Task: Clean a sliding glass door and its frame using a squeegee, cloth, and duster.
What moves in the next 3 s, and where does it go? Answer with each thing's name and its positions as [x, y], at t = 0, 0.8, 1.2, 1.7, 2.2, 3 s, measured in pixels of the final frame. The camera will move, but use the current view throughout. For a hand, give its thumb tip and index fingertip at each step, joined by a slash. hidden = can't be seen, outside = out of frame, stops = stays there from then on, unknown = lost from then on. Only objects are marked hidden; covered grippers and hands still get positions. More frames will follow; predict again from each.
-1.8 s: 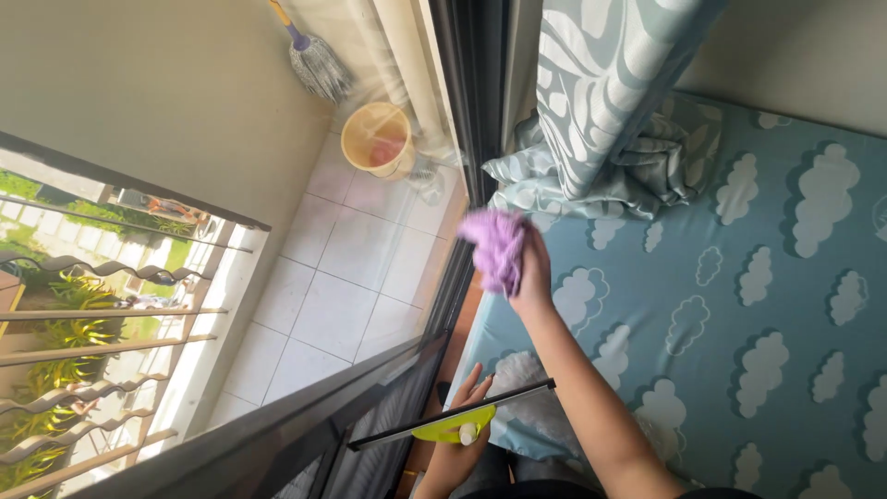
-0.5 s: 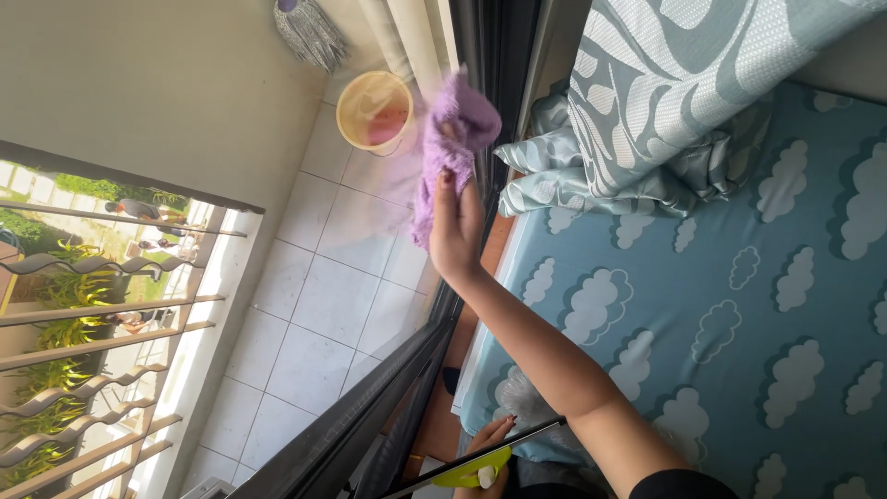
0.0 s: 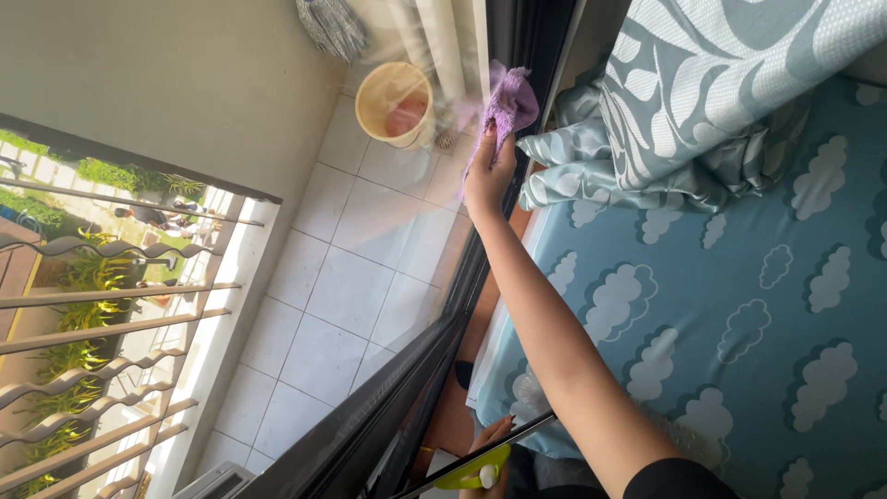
purple cloth: [506, 111] [577, 457] [651, 495] [719, 462] [689, 417] [567, 443]
green spray squeegee: [471, 467] [515, 474] outside outside [615, 491] [675, 476]
left hand: [504, 449]/[507, 422] [584, 487]/[584, 472] outside outside/[618, 489] outside outside/[699, 491]
right hand: [486, 140]/[486, 126] [578, 431]/[559, 412] [677, 454]/[662, 432] [722, 408]/[716, 366] [736, 362]/[697, 336] [647, 401]/[602, 386]

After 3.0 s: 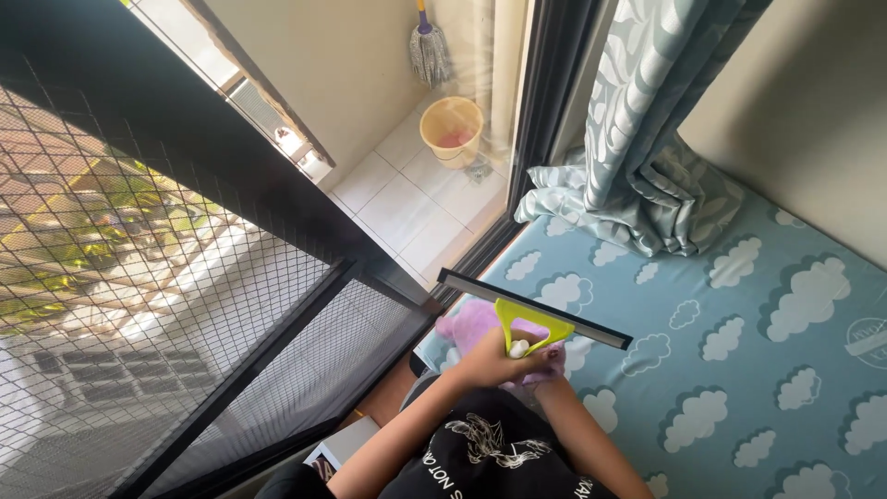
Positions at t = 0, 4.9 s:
purple cloth: [478, 327] [446, 237]
green spray squeegee: [532, 323] [375, 377]
left hand: [543, 358]/[544, 342] [398, 382]/[399, 390]
right hand: [546, 340]/[520, 329] [468, 207]/[472, 201]

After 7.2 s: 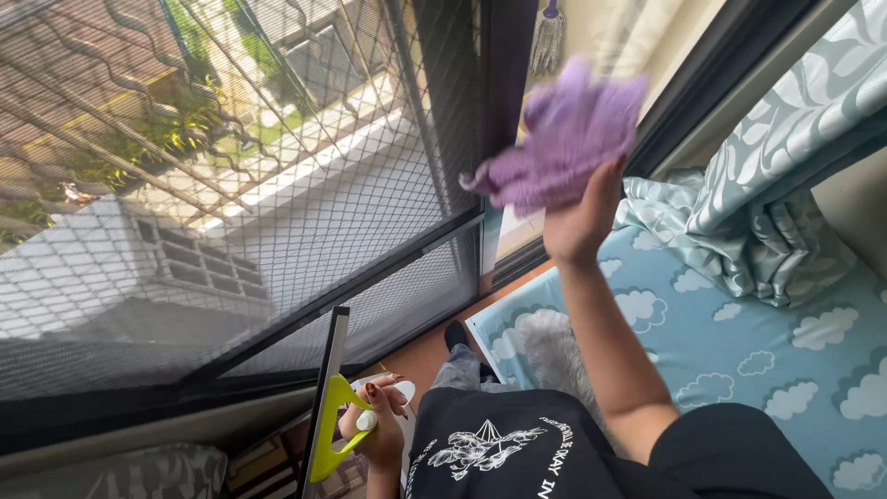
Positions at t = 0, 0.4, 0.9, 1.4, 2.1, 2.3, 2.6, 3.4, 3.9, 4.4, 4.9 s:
purple cloth: [565, 141] [491, 170] [459, 50] [487, 72] [485, 214] [486, 210] [476, 224] [475, 236] [479, 229] [491, 223] [496, 224]
green spray squeegee: [340, 423] [353, 411] [371, 377] [370, 370] [194, 474] [177, 496] outside [140, 460] [150, 454] [163, 429] [175, 418]
black-framed mesh screen door: [277, 194] [277, 194] [277, 194] [277, 194] [277, 194] [277, 194] [277, 194] [265, 231] [266, 222] [287, 218] [304, 219]
left hand: [376, 384]/[394, 378] [391, 382]/[408, 378] [408, 355]/[425, 354] [409, 351]/[428, 347] [223, 423]/[258, 397] [197, 441]/[228, 413] [150, 467]/[157, 451] [133, 410]/[94, 430] [142, 404]/[104, 416] [161, 383]/[125, 403] [175, 373]/[149, 396]
right hand: [609, 167]/[601, 122] [471, 190]/[492, 153] outside [460, 76]/[505, 13] [479, 200]/[514, 176] [480, 191]/[520, 168] [486, 182]/[526, 163] [477, 175]/[514, 157] [487, 174]/[519, 157] [499, 167]/[525, 154] [496, 161]/[526, 145]

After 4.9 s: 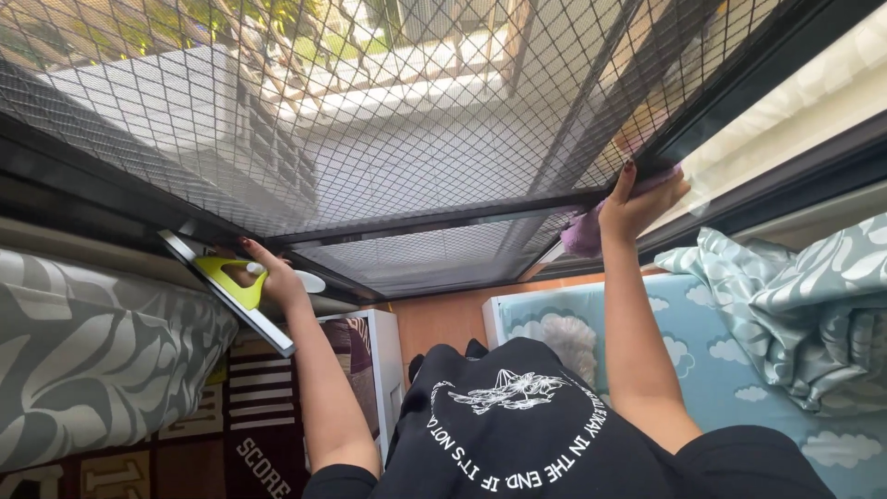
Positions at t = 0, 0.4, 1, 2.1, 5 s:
purple cloth: [596, 225] [610, 227] [619, 223] [704, 213] outside
green spray squeegee: [231, 281] [245, 276] [253, 275] [334, 261] [353, 194]
black-framed mesh screen door: [409, 146] [437, 131] [446, 124] [531, 92] [620, 40]
left hand: [247, 241]/[213, 252] [262, 231]/[234, 247] [274, 231]/[246, 247] [372, 216]/[336, 232] [378, 164]/[366, 170]
right hand: [629, 163]/[663, 159] [653, 163]/[685, 159] [665, 163]/[696, 160] [774, 138]/[797, 141] outside

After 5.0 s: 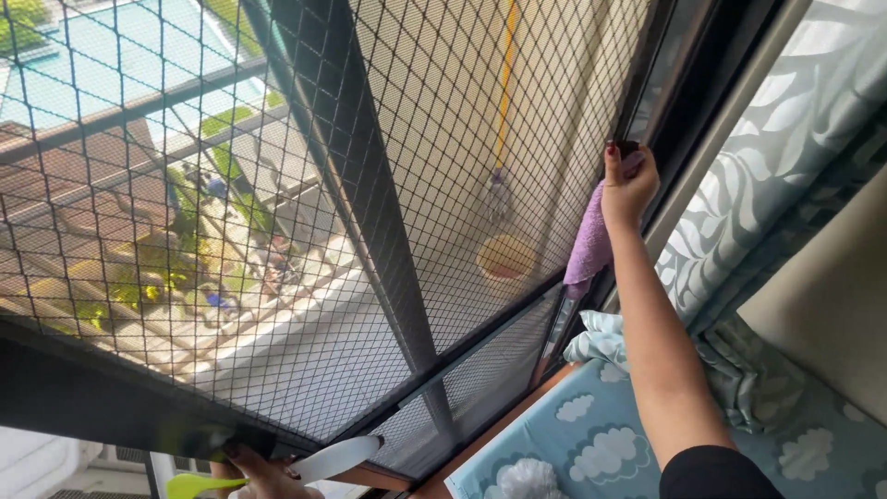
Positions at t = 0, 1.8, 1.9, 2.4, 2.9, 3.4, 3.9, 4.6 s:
purple cloth: [592, 236] hidden [614, 291] [530, 432] outside outside outside outside
green spray squeegee: [215, 485] [343, 413] [324, 435] outside outside outside outside outside
black-framed mesh screen door: [402, 249] [481, 274] [472, 366] stops
left hand: [231, 442]/[228, 447] [398, 365]/[378, 361] [381, 375]/[362, 372] [302, 481]/[295, 483] outside outside outside outside

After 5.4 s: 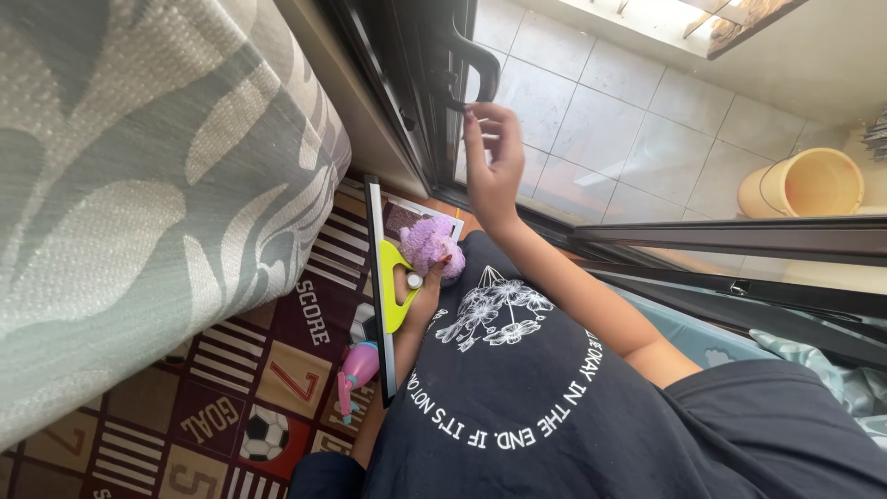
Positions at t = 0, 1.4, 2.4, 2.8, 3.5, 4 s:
purple cloth: [431, 247] [464, 210] [462, 189] [469, 182] [430, 226] [433, 229]
green spray squeegee: [394, 286] [435, 254] [435, 234] [439, 223] [405, 266] [406, 268]
left hand: [440, 260]/[423, 243] [491, 246]/[467, 216] [485, 205]/[459, 196] [497, 205]/[477, 201] [455, 249]/[437, 232] [454, 254]/[450, 245]
right hand: [469, 121]/[471, 112] [463, 63]/[470, 96] [502, 22]/[470, 75] [493, 26]/[473, 76] [445, 84]/[459, 56] [454, 88]/[453, 72]

